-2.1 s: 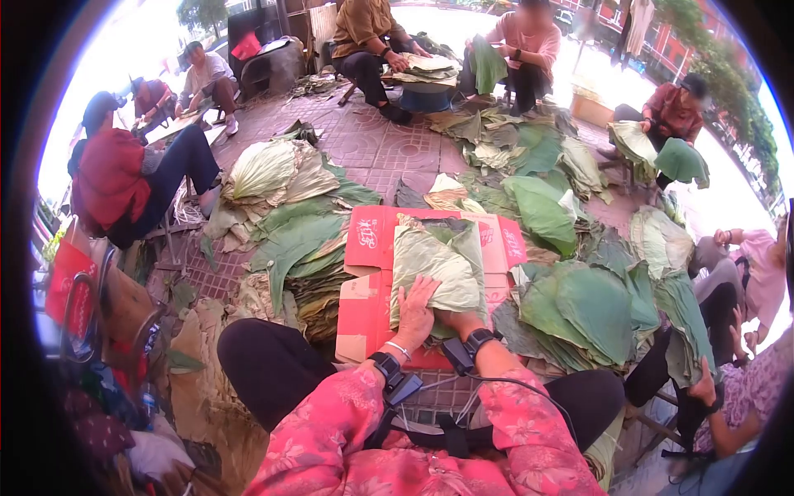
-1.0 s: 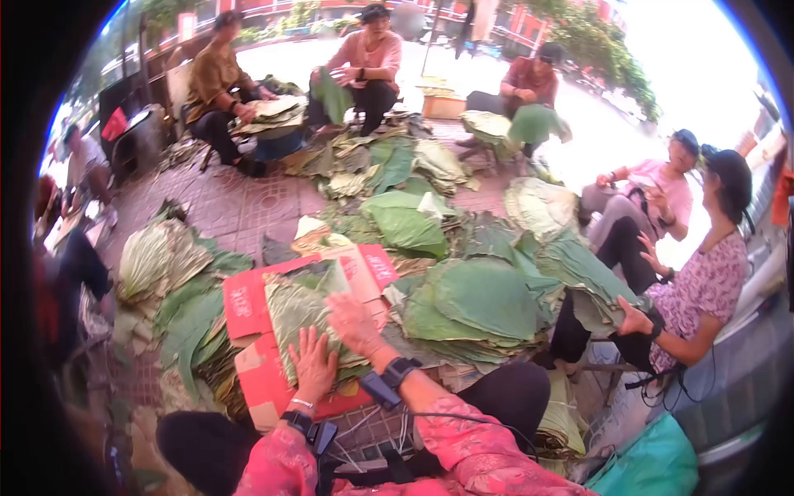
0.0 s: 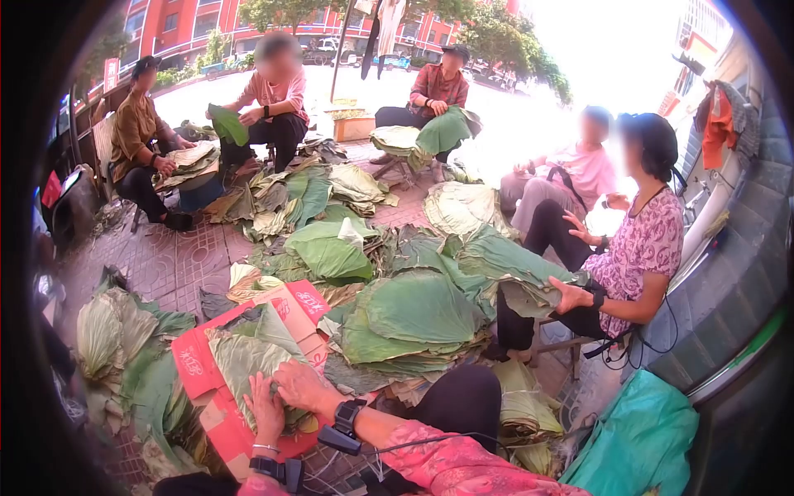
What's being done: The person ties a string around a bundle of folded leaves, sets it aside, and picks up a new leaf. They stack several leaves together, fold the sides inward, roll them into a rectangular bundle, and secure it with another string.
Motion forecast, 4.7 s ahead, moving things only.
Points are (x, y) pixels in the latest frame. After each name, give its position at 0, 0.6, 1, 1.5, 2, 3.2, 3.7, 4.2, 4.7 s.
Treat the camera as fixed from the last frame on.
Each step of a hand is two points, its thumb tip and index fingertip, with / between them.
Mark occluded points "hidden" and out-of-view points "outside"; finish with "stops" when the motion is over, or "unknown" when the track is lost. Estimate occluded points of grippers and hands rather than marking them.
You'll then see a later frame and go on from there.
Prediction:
left hand: (277, 398)/(270, 380) (277, 400)/(271, 379) (277, 400)/(271, 379) (274, 393)/(268, 373) (270, 378)/(258, 356) (278, 404)/(269, 385) stops
right hand: (283, 390)/(284, 384) (282, 391)/(277, 370) (283, 391)/(276, 370) (283, 390)/(277, 370) (283, 390)/(277, 371) (282, 391)/(277, 370) (310, 370)/(320, 357) (298, 357)/(290, 354) (294, 370)/(293, 355)

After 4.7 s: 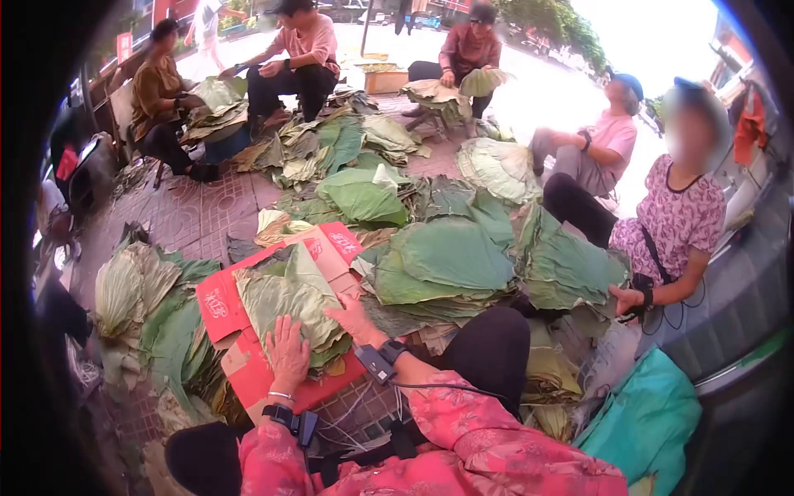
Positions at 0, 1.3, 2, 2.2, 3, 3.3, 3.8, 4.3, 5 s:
folded pale green leaf bundle: (292, 306) (298, 310) (295, 307) (292, 307) (276, 308) (266, 317) (263, 313) (265, 317) (267, 308)
left hand: (306, 345)/(298, 325) (305, 345)/(298, 324) (306, 344)/(298, 324) (307, 343)/(297, 325) (305, 343)/(296, 325) (258, 330)/(261, 321) (246, 327)/(244, 319) (264, 332)/(259, 319) (274, 298)/(266, 280)
right hand: (325, 310)/(324, 296) (447, 294)/(443, 282) (416, 270)/(411, 252) (350, 315)/(350, 301) (302, 306)/(296, 291) (273, 337)/(279, 304) (262, 355)/(267, 328) (269, 332)/(267, 311) (266, 351)/(261, 317)

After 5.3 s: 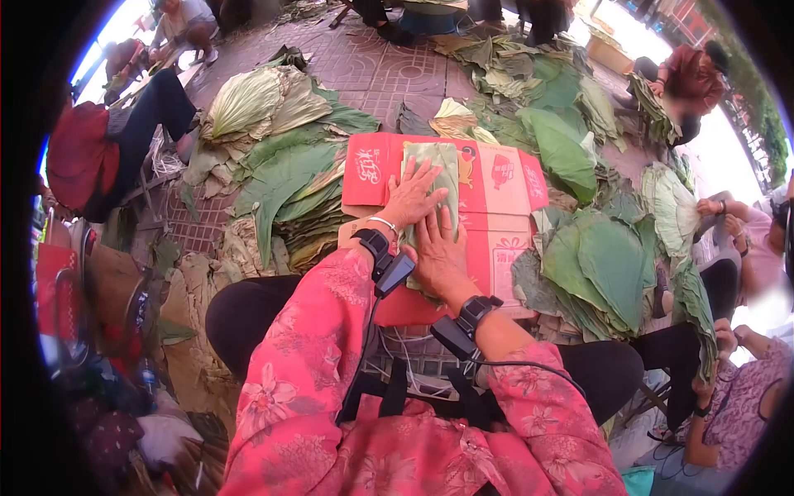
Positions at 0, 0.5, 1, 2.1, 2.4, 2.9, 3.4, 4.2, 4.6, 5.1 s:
folded pale green leaf bundle: (433, 208) (430, 214) (432, 223) (430, 218) (383, 169) (441, 222) (440, 220) (456, 231) (450, 224) (464, 230)
white tying string: hidden hidden (478, 341) (491, 293) (497, 225) (491, 234) (486, 241) (407, 221) (415, 226) (418, 232)
left hand: (444, 193)/(439, 167) (413, 247)/(417, 226) (422, 237)/(420, 234) (426, 229)/(423, 211) (363, 181)/(369, 168) (410, 231)/(427, 209) (414, 230)/(421, 214) (439, 248)/(435, 223) (402, 218)/(407, 207) (449, 227)/(458, 229)
right hand: (407, 246)/(423, 209) (411, 247)/(424, 214) (442, 376)/(438, 369) (515, 301)/(518, 301) (544, 225)/(537, 238) (469, 218)/(469, 222) (498, 249)/(491, 251) (463, 238)/(462, 230) (444, 246)/(449, 239) (441, 237)/(443, 233)

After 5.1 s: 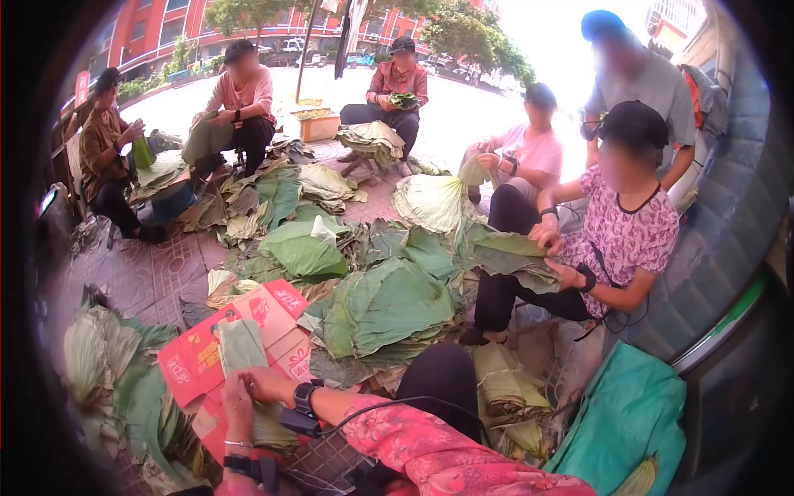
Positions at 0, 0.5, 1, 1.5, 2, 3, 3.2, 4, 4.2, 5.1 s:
white tying string: (231, 396) (235, 399) (238, 402) (253, 386) (271, 389) (245, 396) (246, 386) (245, 401) (251, 397) (242, 395)
left hand: (240, 379)/(247, 376) (255, 385)/(252, 378) (255, 382)/(260, 383) (260, 385)/(264, 392) (259, 389)/(261, 391) (253, 381)/(255, 376) (244, 378)/(245, 372) (249, 389)/(247, 384) (249, 388)/(249, 386) (240, 381)/(236, 383)
right hand: (247, 389)/(248, 385) (242, 382)/(240, 373) (253, 382)/(250, 379) (239, 374)/(242, 377) (255, 362)/(253, 362) (250, 364)/(255, 371) (250, 359)/(254, 366) (256, 398)/(256, 394) (252, 380)/(253, 378) (243, 378)/(241, 377)

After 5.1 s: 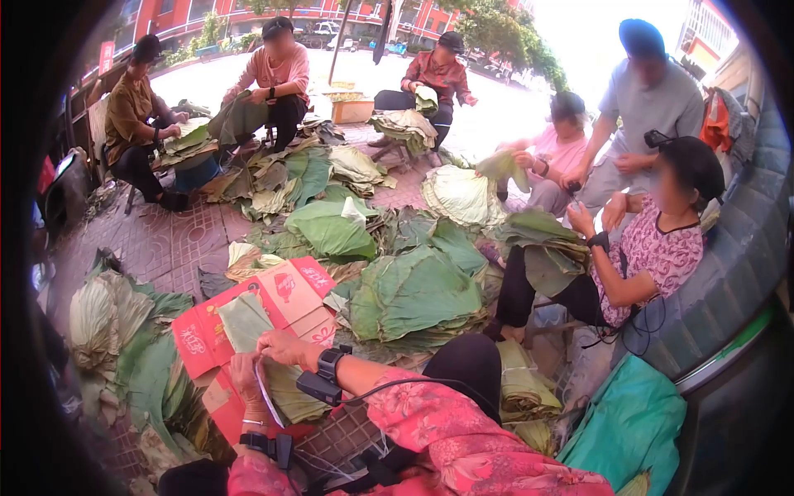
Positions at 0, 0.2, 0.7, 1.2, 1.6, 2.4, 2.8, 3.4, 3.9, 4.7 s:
white tying string: (261, 371) (260, 371) (258, 376) (257, 383) (260, 367) (253, 358) (270, 356) (276, 342) (262, 357) (262, 356)
left hand: (262, 356)/(256, 358) (262, 356)/(258, 360) (264, 358)/(259, 364) (259, 364)/(257, 361) (255, 372)/(251, 376) (266, 351)/(268, 353) (275, 359)/(272, 355) (264, 358)/(263, 354) stops
right hand: (263, 354)/(261, 352) (263, 355)/(262, 352) (265, 354)/(265, 353) (266, 352)/(266, 352) (276, 350)/(278, 347) (278, 354)/(276, 349) (271, 352)/(276, 346) (273, 353)/(273, 352) stops

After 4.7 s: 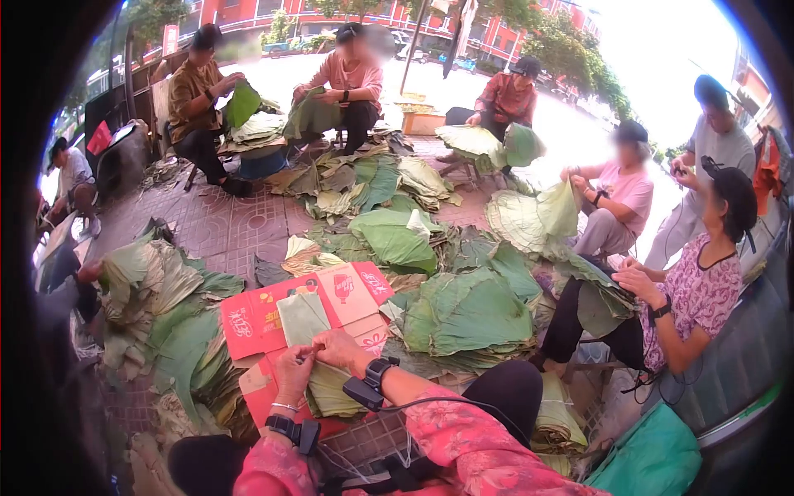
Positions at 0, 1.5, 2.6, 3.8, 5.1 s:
folded pale green leaf bundle: (318, 355) (317, 357) (319, 357) (547, 410) hidden
white tying string: (310, 351) (311, 360) (318, 362) (543, 402) hidden
left hand: (313, 354)/(310, 350) (300, 365)/(296, 364) (304, 363)/(291, 343) (302, 371)/(291, 350) (309, 378)/(302, 359)
right hand: (319, 354)/(319, 350) (329, 349)/(330, 346) (331, 381)/(355, 354) (568, 426)/(568, 421) (509, 334)/(507, 326)

